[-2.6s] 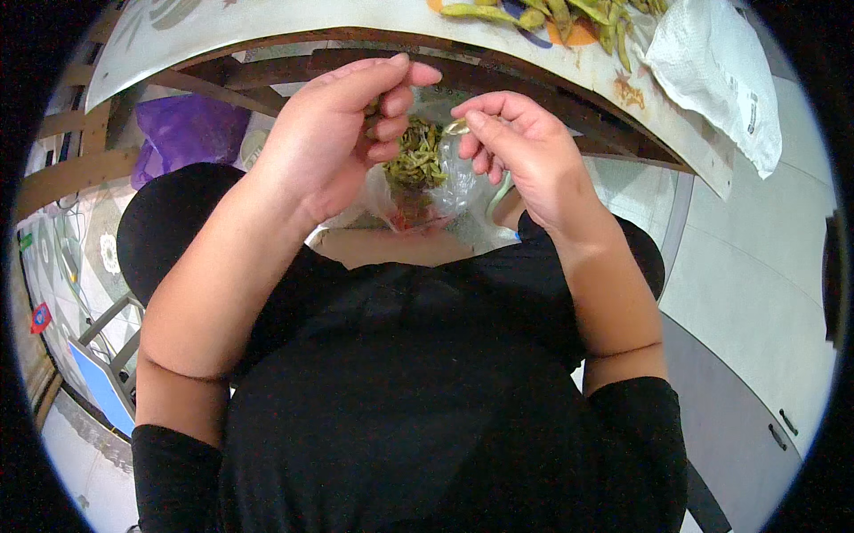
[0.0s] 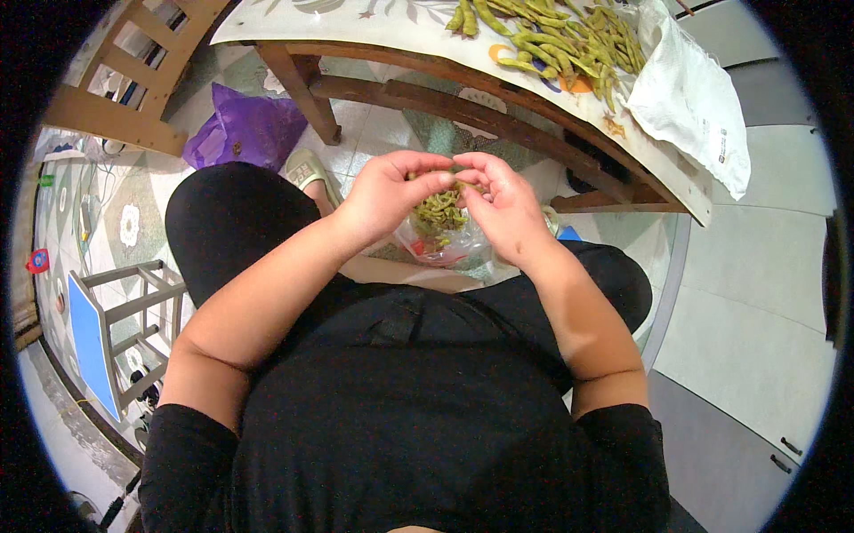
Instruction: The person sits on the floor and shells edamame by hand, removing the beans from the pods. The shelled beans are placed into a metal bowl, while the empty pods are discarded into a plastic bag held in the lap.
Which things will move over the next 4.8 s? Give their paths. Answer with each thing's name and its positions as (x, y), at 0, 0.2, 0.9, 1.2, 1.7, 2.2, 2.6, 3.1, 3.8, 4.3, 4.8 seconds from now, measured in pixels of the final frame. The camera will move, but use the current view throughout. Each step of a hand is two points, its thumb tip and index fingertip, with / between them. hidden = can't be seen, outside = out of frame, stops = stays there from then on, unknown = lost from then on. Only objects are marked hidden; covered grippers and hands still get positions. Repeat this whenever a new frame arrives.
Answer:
green edamame pod: (452, 173) (450, 195) (492, 197) (487, 185) (486, 183) (463, 181) (455, 163) (472, 186) hidden hidden hidden
left hand: (444, 179)/(451, 168) (434, 206)/(443, 191) (481, 202)/(493, 189) (478, 192)/(480, 185) (462, 209)/(466, 198) (458, 195)/(462, 179) (451, 163)/(462, 157) (422, 157)/(430, 167) (447, 189)/(464, 190) (454, 233)/(461, 207) (447, 232)/(459, 193)
right hand: (463, 190)/(459, 167) (461, 202)/(461, 185) (498, 197)/(498, 220) (492, 185)/(489, 203) (493, 172)/(484, 194) (475, 170)/(467, 193) (473, 161)/(459, 183) (469, 191)/(480, 191) (469, 185)/(469, 180) (593, 76)/(597, 69) (493, 159)/(488, 160)

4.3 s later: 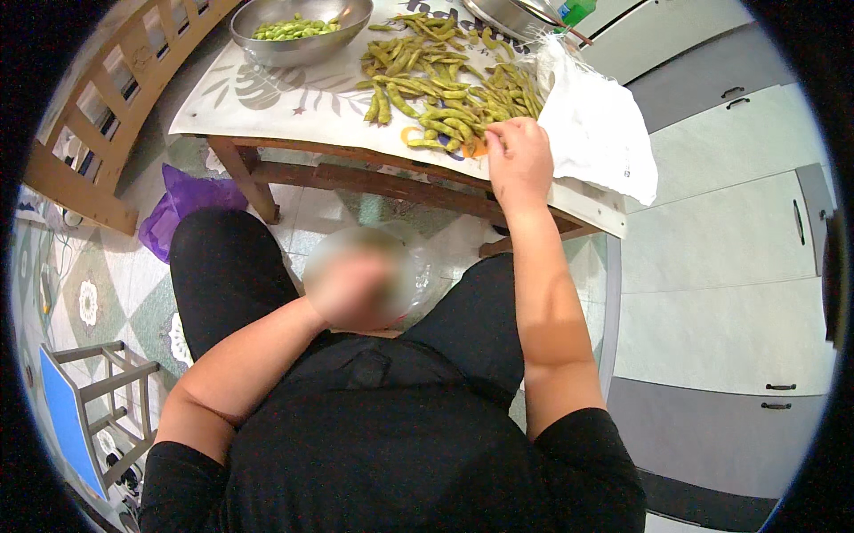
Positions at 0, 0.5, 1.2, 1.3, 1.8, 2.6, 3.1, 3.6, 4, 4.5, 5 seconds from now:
green edamame pod: hidden (400, 226) (391, 258) (390, 259) (382, 250) stops
handful of shelled edamame beans: hidden hidden hidden hidden (352, 254) (351, 256) (352, 258) hidden hidden hidden (362, 268)
left hand: (390, 298)/(393, 273) (384, 299)/(388, 264) (385, 263)/(388, 254) (380, 264)/(382, 255) (381, 250)/(384, 244) (377, 249)/(382, 245) (378, 252)/(378, 249) (377, 254)/(375, 249) (371, 249)/(371, 244) (373, 239)/(376, 249) (376, 248)/(379, 246)
right hand: (493, 137)/(496, 129) (413, 230)/(409, 231) (390, 262)/(388, 277) (388, 261)/(386, 274) (392, 249)/(386, 263) (389, 250)/(389, 259) (383, 255)/(382, 259) (383, 256)/(384, 261) (375, 256)/(373, 264) (384, 253)/(382, 261) (389, 249)/(386, 252)

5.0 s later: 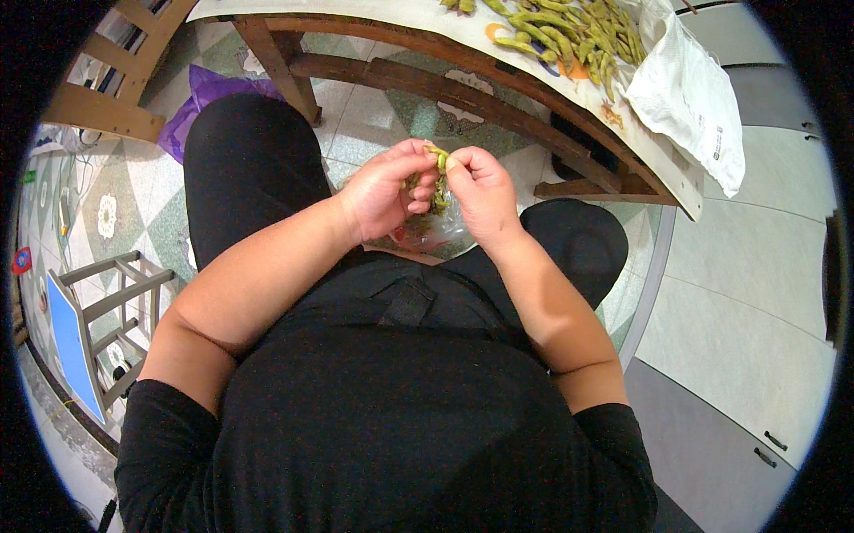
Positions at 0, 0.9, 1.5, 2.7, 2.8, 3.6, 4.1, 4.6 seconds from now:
left hand: (433, 160)/(437, 158) (435, 161)/(430, 165) (433, 164)/(439, 163) (431, 186)/(448, 183) (433, 187)/(451, 185) (428, 174)/(442, 174) (420, 146)/(416, 166) (413, 158)/(423, 164)
right hand: (447, 164)/(444, 168) (454, 155)/(453, 165) (448, 160)/(451, 149) (450, 163)/(456, 149) (457, 158)/(466, 147) (459, 155)/(457, 158) (466, 169)/(474, 162) (556, 114)/(561, 103)

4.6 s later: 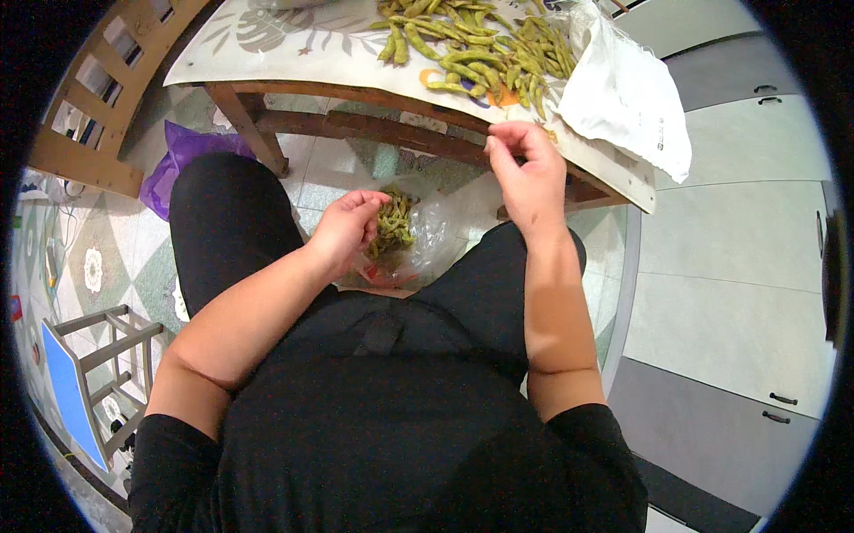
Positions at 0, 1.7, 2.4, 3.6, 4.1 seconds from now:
right hand: (492, 142)/(495, 131) (392, 208)/(385, 222) (389, 209)/(384, 224) (395, 208)/(401, 211) (398, 206)/(401, 206)

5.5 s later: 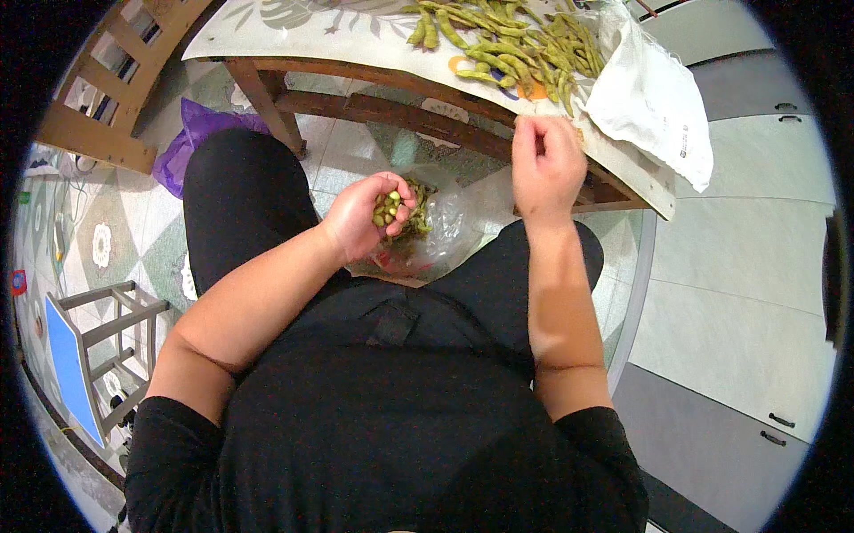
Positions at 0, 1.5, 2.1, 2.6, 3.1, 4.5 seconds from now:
green edamame pod: hidden (413, 210) (417, 194) (416, 206) (423, 207) (425, 191)
left hand: (395, 182)/(404, 191) (403, 221)/(405, 211) (416, 208)/(406, 198) (423, 220)/(412, 212) (423, 223)/(418, 216) (415, 191)/(417, 194)
right hand: (517, 123)/(524, 128) (416, 216)/(427, 215) (420, 202)/(419, 188) (428, 208)/(423, 203) (434, 192)/(424, 199) (428, 179)/(425, 186)

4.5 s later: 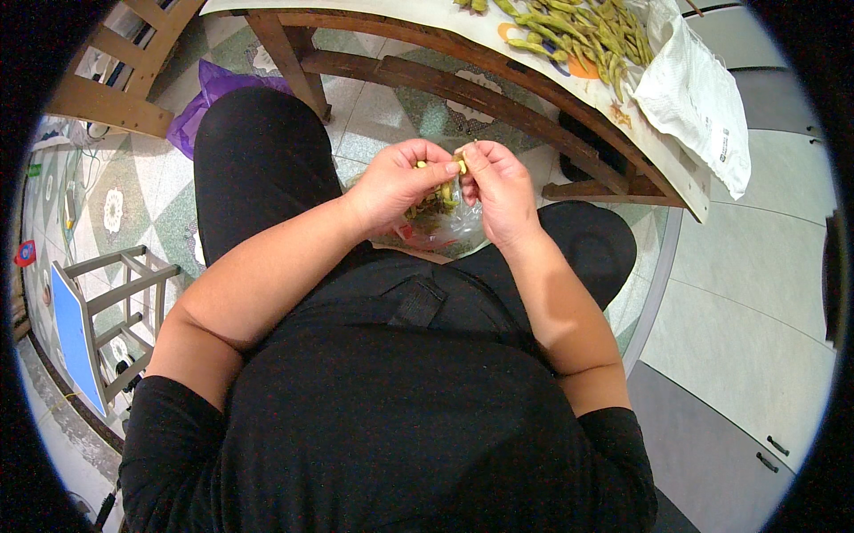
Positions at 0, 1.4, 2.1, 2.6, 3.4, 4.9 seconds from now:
green edamame pod: (462, 163) (446, 151) (449, 157) (448, 149) hidden hidden
handful of shelled edamame beans: (422, 167) (420, 182) (415, 187) (426, 191) hidden hidden
left hand: (452, 162)/(452, 165) (437, 150)/(441, 155) (441, 160)/(442, 158) (443, 164)/(449, 165) (444, 178)/(439, 199) unknown
right hand: (466, 150)/(462, 157) (451, 160)/(454, 164) (458, 154)/(456, 151) (451, 161)/(455, 148) (549, 71)/(557, 64) (481, 141)/(486, 137)

